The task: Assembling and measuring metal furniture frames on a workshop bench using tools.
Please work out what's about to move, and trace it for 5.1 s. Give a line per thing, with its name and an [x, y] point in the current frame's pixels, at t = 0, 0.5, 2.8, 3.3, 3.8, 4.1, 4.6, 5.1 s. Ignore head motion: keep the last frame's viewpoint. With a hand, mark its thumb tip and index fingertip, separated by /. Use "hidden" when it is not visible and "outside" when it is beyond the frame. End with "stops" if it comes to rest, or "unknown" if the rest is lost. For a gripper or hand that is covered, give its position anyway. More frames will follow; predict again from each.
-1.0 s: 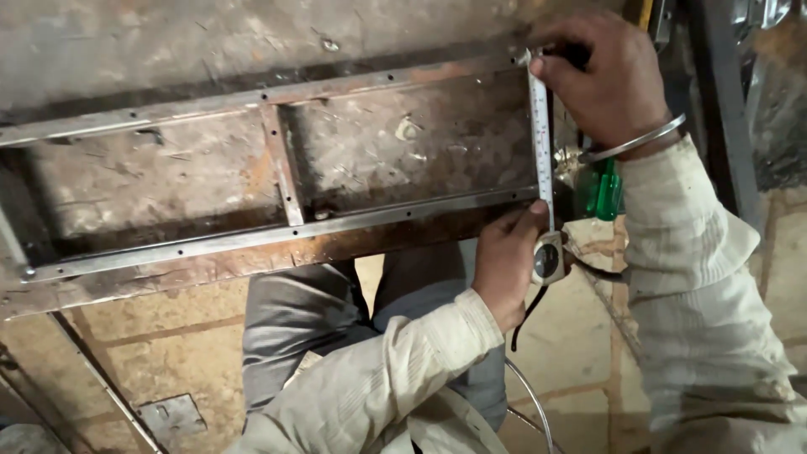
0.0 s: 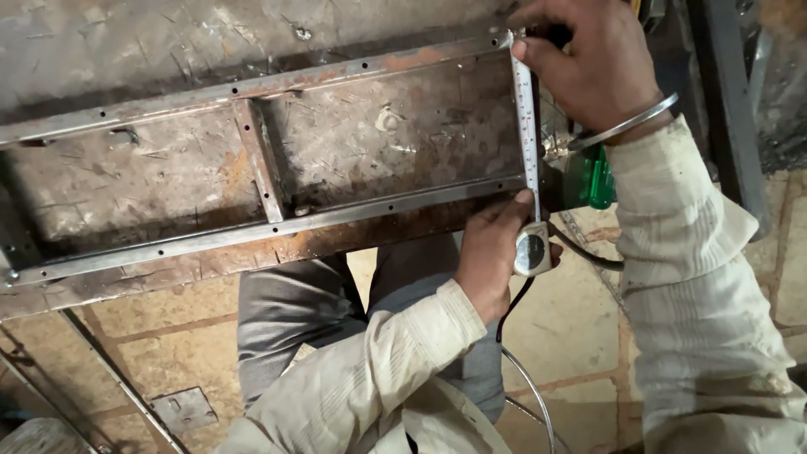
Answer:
orange tape measure: [532, 248] [515, 277] outside stops
black welding torch with cable: hidden hidden hidden hidden [693, 248] [693, 248] [709, 247] [667, 239]
left hand: [526, 194]/[541, 212] [513, 207]/[527, 224] [348, 183]/[301, 120] [368, 280]/[337, 229] [356, 279]/[327, 225] [368, 277]/[343, 231] [339, 250]/[299, 185] [365, 162]/[316, 79]
right hand: [524, 46]/[523, 23] [545, 82]/[557, 52] unknown

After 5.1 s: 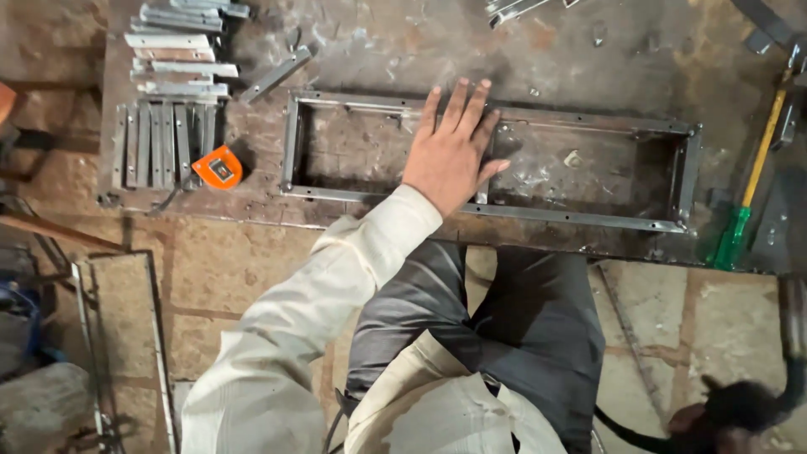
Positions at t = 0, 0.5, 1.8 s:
black welding torch with cable: [695, 314] [640, 229] [588, 196]
left hand: [507, 164]/[493, 109] [460, 219]/[448, 182] [465, 223]/[446, 195]

